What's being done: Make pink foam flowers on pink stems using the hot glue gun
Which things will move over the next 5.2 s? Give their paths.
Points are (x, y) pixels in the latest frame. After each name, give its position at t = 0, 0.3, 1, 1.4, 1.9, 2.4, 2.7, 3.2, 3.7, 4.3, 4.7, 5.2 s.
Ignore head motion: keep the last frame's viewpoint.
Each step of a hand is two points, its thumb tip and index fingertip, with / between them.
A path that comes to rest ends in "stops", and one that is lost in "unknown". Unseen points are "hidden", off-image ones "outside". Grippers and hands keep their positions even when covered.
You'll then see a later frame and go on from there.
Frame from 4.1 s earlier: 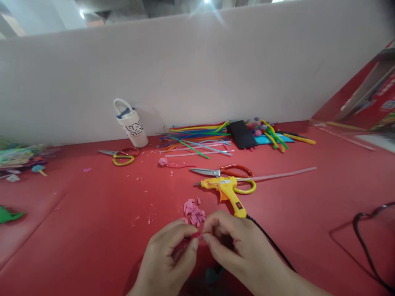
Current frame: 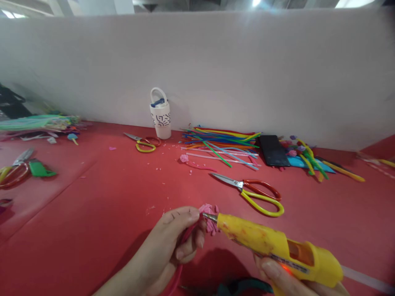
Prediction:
yellow hot glue gun: hidden hidden (275, 237) (268, 198) (250, 201) stops
pink stem with foam flower: (189, 229) (189, 230) (189, 228) (190, 224) (188, 225) (185, 225) (190, 230) (193, 236) (195, 243) (203, 241) (204, 241) (209, 237)
pink foam petal: hidden hidden hidden hidden hidden hidden (216, 216) (215, 221) (215, 233) (215, 234) (216, 233) (219, 229)
left hand: (198, 212)/(206, 231) (198, 213)/(206, 231) (197, 212)/(205, 228) (195, 209)/(203, 226) (195, 208)/(202, 223) (194, 208)/(202, 221) (199, 212)/(207, 229) (204, 220)/(210, 237) (209, 225)/(212, 243) (211, 232)/(215, 250) (214, 231)/(215, 248) (216, 230)/(216, 246)

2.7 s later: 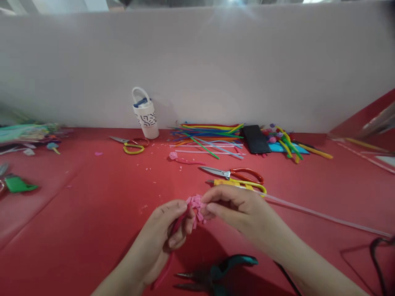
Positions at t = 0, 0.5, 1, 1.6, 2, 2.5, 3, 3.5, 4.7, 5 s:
pink stem with foam flower: (179, 221) (182, 226) (185, 232) (192, 229) (193, 229) (196, 224) stops
pink foam petal: (201, 205) (202, 209) (203, 221) stops
left hand: (187, 204)/(194, 218) (192, 211)/(198, 225) (197, 214)/(200, 230) (199, 220)/(203, 235) (201, 219)/(203, 234) (203, 218)/(204, 232) (202, 218)/(203, 238) (203, 222)/(206, 232) (204, 223)/(202, 234) (207, 225)/(201, 239)
right hand: (209, 206)/(203, 210) (209, 213)/(202, 216) (210, 221)/(209, 227) (210, 220)/(211, 226) (210, 219)/(211, 225) (210, 218)/(207, 220) (216, 222)/(212, 228) stops

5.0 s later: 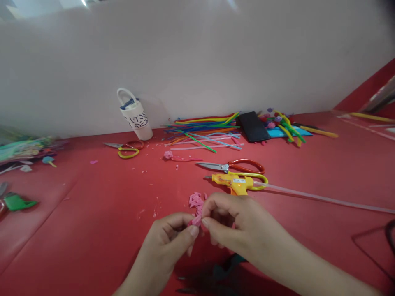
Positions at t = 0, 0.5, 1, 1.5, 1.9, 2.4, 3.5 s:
yellow hot glue gun: (233, 182) (233, 182) (233, 182) (233, 182) (233, 182) (234, 185) (238, 209)
pink stem with foam flower: (191, 224) (190, 225) (190, 225) (190, 224) (187, 226) (179, 230) (199, 237)
pink foam petal: (199, 220) (198, 220) (198, 221) (197, 220) (197, 219) (183, 221) (209, 233)
left hand: (202, 226)/(198, 242) (201, 224)/(198, 240) (201, 225)/(200, 239) (200, 226)/(198, 241) (195, 227)/(197, 240) (184, 226)/(183, 248) (208, 240)/(208, 253)
right hand: (209, 222)/(205, 229) (207, 221)/(204, 228) (206, 221)/(202, 227) (207, 221)/(201, 227) (207, 220)/(201, 222) (248, 204)/(252, 213) (228, 242)/(224, 236)

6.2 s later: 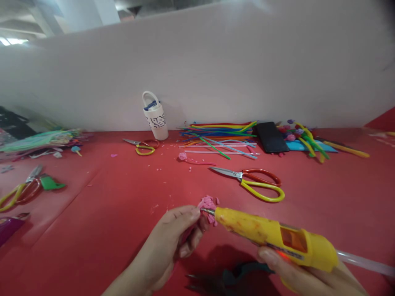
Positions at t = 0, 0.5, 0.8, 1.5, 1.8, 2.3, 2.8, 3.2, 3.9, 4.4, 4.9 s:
yellow hot glue gun: (281, 238) (271, 200) (255, 197) (245, 195) stops
pink stem with foam flower: (190, 227) (190, 221) (188, 221) (186, 215) (185, 218) (197, 230) (194, 234) (197, 236) (206, 229) stops
pink foam petal: (201, 206) (198, 202) (197, 201) (195, 196) (195, 197) hidden hidden hidden hidden hidden hidden
pink foam petal: hidden hidden hidden hidden (216, 213) (220, 220) (218, 226) (221, 219) (218, 220) stops
left hand: (198, 211)/(206, 230) (197, 208)/(206, 224) (195, 206)/(204, 223) (193, 202)/(203, 215) (194, 202)/(203, 216) (208, 213)/(217, 228) (206, 215)/(214, 233) (207, 219)/(215, 239) (212, 223)/(216, 246) (212, 220)/(209, 246) (214, 228)/(212, 244)
right hand: (266, 260)/(252, 240) (261, 211)/(254, 205) (252, 200)/(262, 217) (205, 228)/(205, 233) (219, 209)/(218, 216) (224, 222)/(219, 217) (225, 228)/(223, 235) (226, 217)/(231, 226) (223, 219)/(227, 228) (225, 220)/(227, 229) (224, 222)/(225, 231)

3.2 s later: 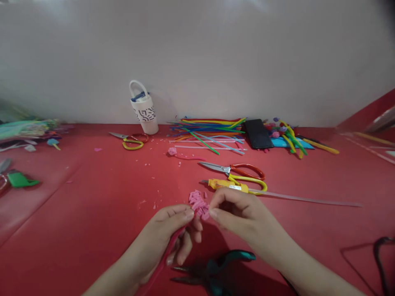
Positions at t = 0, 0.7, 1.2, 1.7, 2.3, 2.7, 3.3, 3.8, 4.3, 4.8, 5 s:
pink stem with foam flower: (183, 229) (192, 222) (193, 221) (191, 221) (192, 221) (193, 223) (192, 223) (191, 225) stops
pink foam petal: (207, 212) (203, 213) (202, 213) (201, 215) (202, 216) (202, 218) (202, 217) (199, 220) (201, 224) (201, 221) (201, 220)
left hand: (193, 212)/(200, 231) (198, 216)/(201, 238) (198, 213)/(194, 238) (200, 221)/(198, 236) (203, 219)/(197, 238) (200, 222)/(195, 242) (200, 222)/(196, 239) (200, 224)/(197, 243) (197, 226)/(200, 242) (195, 225)/(194, 242) (194, 225)/(193, 242)
right hand: (212, 210)/(216, 218) (208, 212)/(212, 220) (211, 213)/(212, 221) (210, 214)/(210, 223) (210, 217)/(208, 225) (213, 218)/(210, 229) (213, 216)/(212, 227) (219, 216)/(212, 220) (214, 228)/(214, 232) (214, 222)/(214, 229) (212, 221)/(210, 226)

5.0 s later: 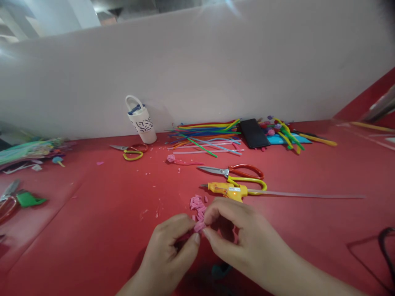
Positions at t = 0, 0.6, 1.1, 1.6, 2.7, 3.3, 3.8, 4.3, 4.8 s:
pink stem with foam flower: (191, 233) (191, 233) (191, 231) (192, 234) (193, 228) (192, 223) (192, 225) stops
pink foam petal: (201, 226) (201, 226) (202, 226) (201, 230) (202, 224) (200, 218) (201, 221) stops
left hand: (195, 231)/(195, 249) (195, 231)/(192, 250) (193, 232)/(190, 248) (196, 237)/(195, 250) (197, 227)/(197, 244) (197, 223)/(199, 236) (198, 225)/(195, 244) (198, 224)/(193, 245) (198, 224)/(201, 242)
right hand: (211, 226)/(209, 231) (212, 226)/(211, 233) (215, 225)/(211, 230) (214, 226)/(214, 231) (213, 223)/(209, 227) (207, 221)/(222, 233) (210, 219)/(211, 226) stops

